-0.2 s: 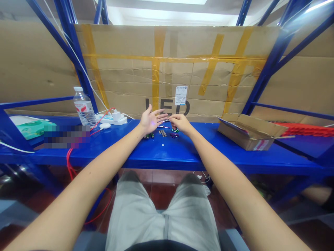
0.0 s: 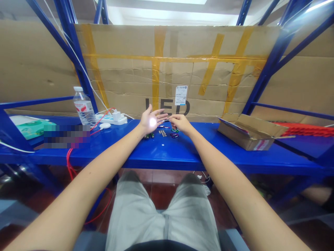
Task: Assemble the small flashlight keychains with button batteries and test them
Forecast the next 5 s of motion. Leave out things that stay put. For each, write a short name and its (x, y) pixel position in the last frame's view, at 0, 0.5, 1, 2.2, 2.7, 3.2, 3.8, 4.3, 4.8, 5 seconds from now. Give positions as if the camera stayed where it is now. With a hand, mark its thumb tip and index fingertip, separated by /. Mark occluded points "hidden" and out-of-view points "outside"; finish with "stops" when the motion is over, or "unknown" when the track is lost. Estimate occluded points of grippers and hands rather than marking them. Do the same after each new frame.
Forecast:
purple mini flashlight keychain: (169, 119) (168, 118) (169, 118) (164, 122) (160, 126) stops
left hand: (151, 102)/(167, 109) (151, 102)/(166, 109) (151, 102)/(167, 109) (164, 122)/(163, 121) (155, 127)/(157, 126) (155, 129)/(157, 128) (156, 141)/(155, 133) stops

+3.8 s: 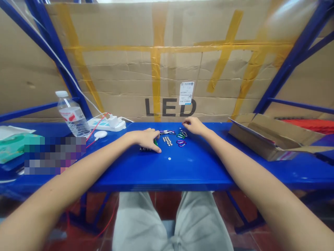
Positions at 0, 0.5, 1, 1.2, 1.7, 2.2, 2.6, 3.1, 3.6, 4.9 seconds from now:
green mini flashlight body: (156, 142) (156, 142) (156, 142) (156, 142) (159, 147) (160, 149) (169, 137) (179, 129) (177, 131) (171, 135)
silver button battery: hidden hidden hidden hidden hidden hidden hidden hidden (165, 144) (172, 136)
left hand: (160, 152)/(158, 141) (162, 149)/(160, 141) (162, 150)/(159, 141) (162, 151)/(159, 141) (163, 155)/(161, 145) (159, 148)/(162, 148) (169, 138)/(171, 138) (159, 139)/(165, 140) (161, 145)/(168, 147) (171, 137)/(173, 138)
right hand: (184, 124)/(181, 125) (188, 127)/(183, 128) (180, 127)/(177, 129) (184, 126)/(180, 128) (180, 129)/(176, 131) (181, 129)/(178, 132) (171, 140)/(171, 143) (179, 129)/(179, 128) (177, 133)/(177, 130) (172, 139)/(172, 137)

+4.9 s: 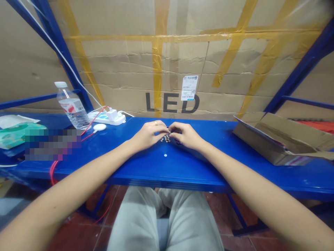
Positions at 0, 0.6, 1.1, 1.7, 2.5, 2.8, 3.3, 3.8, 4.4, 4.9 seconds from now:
green mini flashlight body: (170, 131) (170, 130) (169, 130) (172, 131) (176, 127) (177, 126) (174, 128) stops
silver button battery: hidden hidden hidden hidden (162, 141) (162, 140) (161, 140) (168, 131) hidden hidden
left hand: (168, 133)/(170, 134) (167, 133)/(169, 133) (168, 129)/(166, 130) (168, 131)/(167, 128) (157, 135)/(158, 137) (161, 140)/(159, 140) (159, 141)/(160, 142) (167, 130)/(166, 132) (164, 129)/(166, 130) (163, 139)/(163, 140)
right hand: (169, 135)/(169, 133) (171, 133)/(167, 135) (169, 130)/(167, 130) (171, 128)/(170, 130) (176, 124)/(176, 124) (173, 129)/(177, 125) (171, 136)/(173, 130) stops

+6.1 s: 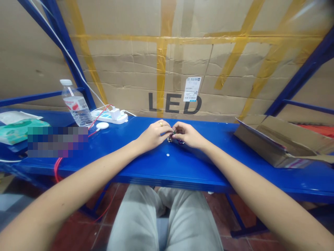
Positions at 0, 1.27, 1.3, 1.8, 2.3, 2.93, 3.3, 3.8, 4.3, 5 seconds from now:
green mini flashlight body: (173, 131) (155, 120) (154, 120) (157, 118) (172, 118) (172, 124) (172, 126) (172, 129) (172, 131) (173, 132)
small flashlight end cap: hidden hidden hidden hidden (180, 119) (177, 124) (176, 125) (175, 129) (176, 131) (177, 132)
left hand: (172, 133)/(174, 134) (154, 115)/(153, 115) (154, 115)/(153, 115) (161, 118)/(161, 116) (173, 119)/(174, 122) (175, 125)/(176, 127) (175, 128)/(176, 128) (173, 125)/(171, 133) (173, 132)/(174, 133) (174, 132)/(174, 134)
right hand: (172, 137)/(174, 132) (155, 139)/(156, 138) (155, 139)/(156, 138) (172, 125)/(168, 120) (180, 120)/(178, 117) (177, 123)/(177, 123) (177, 125)/(177, 126) (176, 129)/(179, 136) (176, 133)/(182, 138) (175, 134)/(183, 138)

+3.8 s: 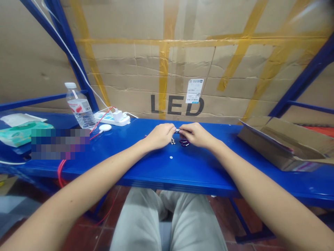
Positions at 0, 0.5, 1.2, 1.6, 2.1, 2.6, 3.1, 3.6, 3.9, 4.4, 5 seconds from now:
left hand: (176, 127)/(174, 135) (176, 134)/(177, 135) (177, 134)/(177, 136) (177, 134)/(177, 135) (177, 134)/(178, 137) (179, 132)/(179, 133) (179, 133)/(178, 136) (179, 131)/(179, 134) (179, 130)/(180, 130) (179, 133)/(177, 135) (177, 131)/(173, 139)

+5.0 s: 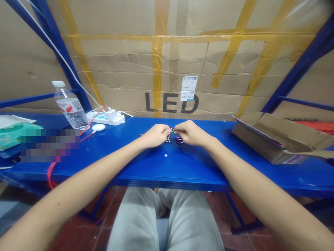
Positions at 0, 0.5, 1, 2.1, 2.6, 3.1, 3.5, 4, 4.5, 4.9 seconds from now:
green mini flashlight body: (172, 130) (173, 132) (174, 132) (166, 123) (165, 124) (166, 125) (166, 127) (166, 125) (168, 123) (175, 129)
green carabiner clip: hidden hidden hidden (180, 133) (176, 125) (175, 124) (174, 126) (174, 125) (176, 127) (179, 135)
left hand: (171, 129)/(168, 137) (171, 133)/(171, 136) (173, 133)/(173, 135) (168, 125)/(168, 125) (167, 125)/(168, 125) (168, 126)/(169, 126) (169, 127)/(170, 127) (166, 126)/(168, 126) (168, 126)/(171, 118) (171, 123)/(173, 112)
right hand: (177, 132)/(181, 138) (176, 134)/(180, 137) (179, 135)/(180, 136) (181, 134)/(179, 135) (176, 124)/(176, 125) (176, 122)/(178, 124) (175, 125)/(177, 127) (175, 124)/(176, 127) (173, 125)/(171, 128) (172, 127)/(172, 130)

